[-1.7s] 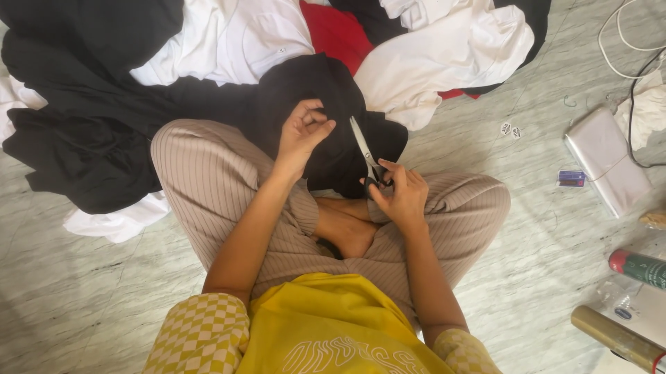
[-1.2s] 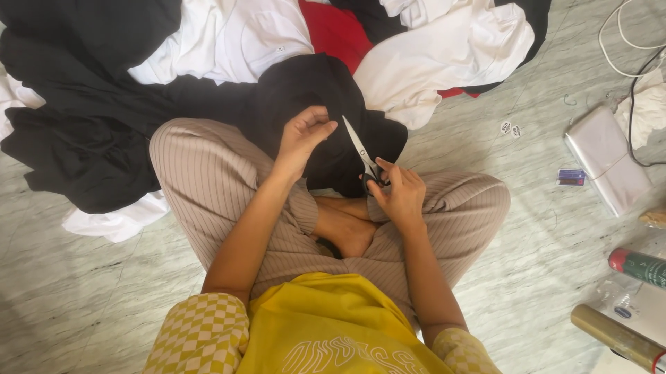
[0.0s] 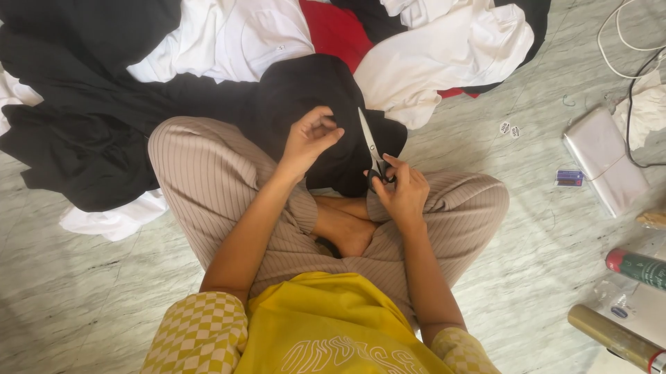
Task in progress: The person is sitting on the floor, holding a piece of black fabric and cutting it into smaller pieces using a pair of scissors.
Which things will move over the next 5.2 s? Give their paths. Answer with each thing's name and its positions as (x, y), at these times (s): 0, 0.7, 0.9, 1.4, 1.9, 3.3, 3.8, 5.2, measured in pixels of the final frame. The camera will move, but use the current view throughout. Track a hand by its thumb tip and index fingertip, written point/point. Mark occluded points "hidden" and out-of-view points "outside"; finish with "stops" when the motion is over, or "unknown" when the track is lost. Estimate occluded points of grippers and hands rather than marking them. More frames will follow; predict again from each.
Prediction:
black-handled scissors: (373, 149) (369, 149) (368, 151) (373, 148) (369, 151) (368, 149) (364, 150) (350, 129)
left hand: (340, 133)/(335, 115) (342, 130)/(336, 115) (335, 123)/(331, 118) (346, 134)/(337, 119) (347, 138)/(336, 112) (340, 125)/(332, 130) stops
right hand: (372, 170)/(386, 160) (369, 171)/(383, 163) (365, 175)/(382, 166) (371, 169)/(387, 167) (366, 173)/(383, 164) (365, 173)/(380, 162) (363, 171)/(379, 161) (364, 158)/(381, 147)

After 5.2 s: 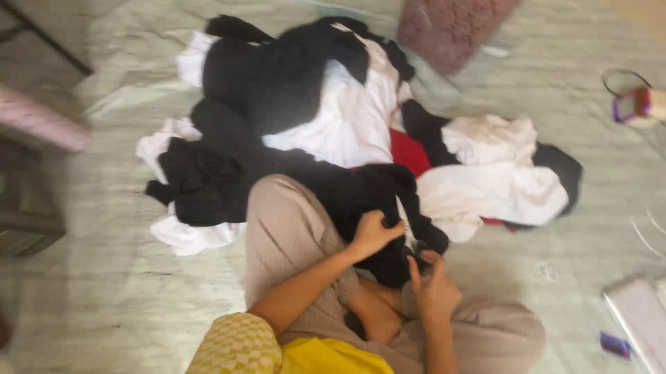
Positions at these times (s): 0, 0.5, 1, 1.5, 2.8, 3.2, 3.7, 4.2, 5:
black-handled scissors: (408, 233) (400, 232) (448, 244) (466, 242) (452, 255) (441, 254) (436, 256) (435, 256) (490, 269)
black fabric piece with small white tag: (383, 210) (383, 212) (385, 223) (425, 221) (395, 221) (399, 225) (398, 231) (390, 227) (407, 211)
left hand: (403, 227)/(389, 231) (401, 249)/(378, 231) (337, 238)/(352, 205) (449, 135)/(444, 150) (394, 217)/(381, 217) (370, 191)/(372, 196) (384, 232)/(369, 238) (337, 189)/(344, 200) (412, 182)/(408, 193)
right hand: (414, 259)/(430, 254) (404, 261)/(410, 257) (435, 256)/(433, 264) (453, 253)/(446, 260) (435, 270)/(424, 275) (427, 272)/(418, 280) (421, 273)/(416, 282) (421, 274)/(422, 284) (470, 281)/(461, 289)

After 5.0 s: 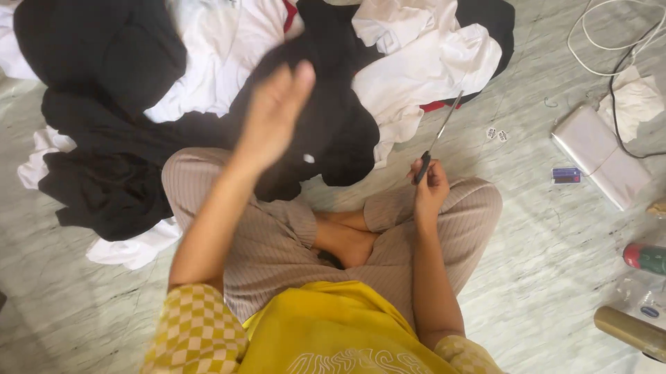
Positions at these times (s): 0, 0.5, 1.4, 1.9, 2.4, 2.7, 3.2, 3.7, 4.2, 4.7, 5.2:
black-handled scissors: (436, 139) (363, 151) (360, 153) (365, 151) (364, 149) (362, 154) (365, 150) (373, 143) (401, 136) (359, 153) (355, 154)
black fabric piece with small white tag: (312, 114) (315, 127) (305, 121) (306, 118) (307, 119) (306, 119) (307, 119) (304, 118) (267, 121) (291, 127) (290, 126)
left hand: (300, 75)/(307, 91) (309, 118)/(318, 118) (330, 142)/(320, 115) (328, 139)/(316, 116) (329, 139)/(316, 116) (328, 138)/(316, 116) (328, 139)/(316, 117) (316, 127)/(312, 116) (187, 119)/(147, 121) (316, 128)/(316, 128) (309, 130)/(311, 129)
right hand: (419, 159)/(413, 171) (369, 171)/(382, 170) (368, 168)/(383, 163) (371, 166)/(386, 162) (372, 166)/(387, 164) (370, 167)/(384, 165) (373, 165)/(387, 166) (378, 162)/(391, 165) (398, 160)/(408, 160) (363, 169)/(378, 166) (362, 167)/(374, 166)

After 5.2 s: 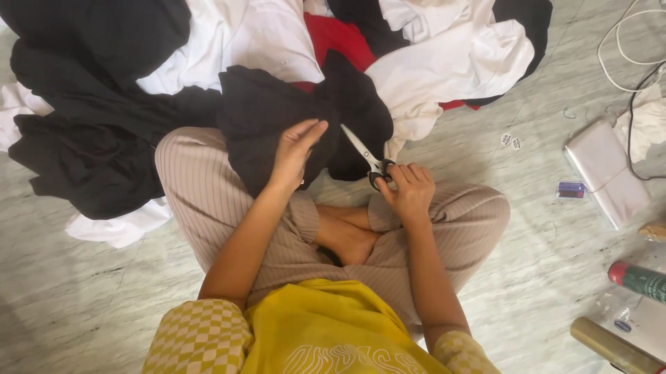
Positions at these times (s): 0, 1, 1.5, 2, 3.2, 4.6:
left hand: (322, 127)/(324, 125) (322, 127)/(324, 124) (320, 126)/(323, 124) (320, 126)/(323, 123) (327, 130)/(328, 127) (338, 139)/(328, 123)

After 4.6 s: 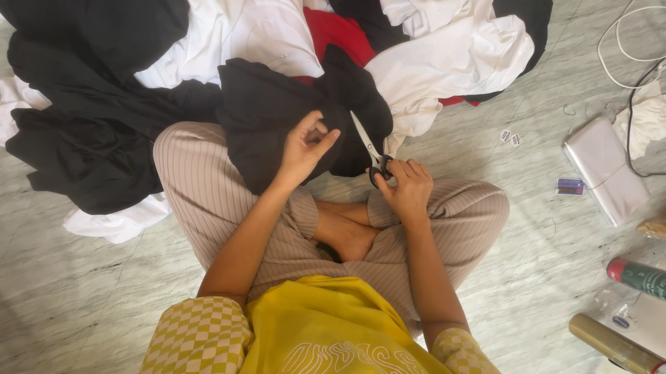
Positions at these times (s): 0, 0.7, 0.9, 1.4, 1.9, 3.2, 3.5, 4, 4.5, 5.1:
left hand: (336, 135)/(326, 119) (346, 147)/(327, 114) stops

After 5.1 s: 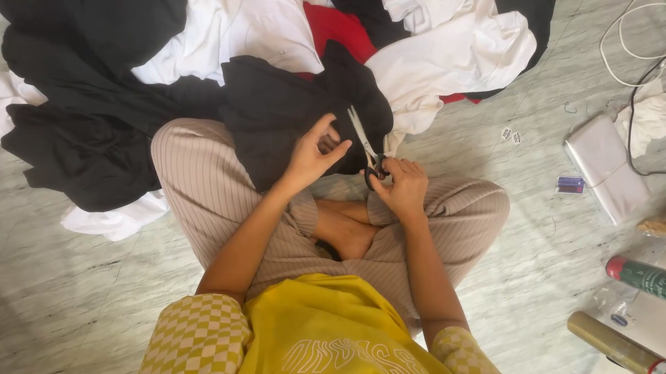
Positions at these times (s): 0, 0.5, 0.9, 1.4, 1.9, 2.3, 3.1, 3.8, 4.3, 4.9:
black fabric piece with small white tag: (303, 111) (303, 112) (303, 112) (301, 113) (301, 111) (301, 111) (300, 112) (303, 111) (300, 104) (301, 97)
left hand: (347, 145)/(333, 116) (346, 144)/(331, 115) (342, 140)/(340, 134) (335, 132)/(334, 128) (332, 125)/(329, 122) (330, 124)/(328, 121) (321, 116)/(322, 118) (322, 113)/(320, 114) (321, 103)/(317, 102) (334, 102)/(328, 94)

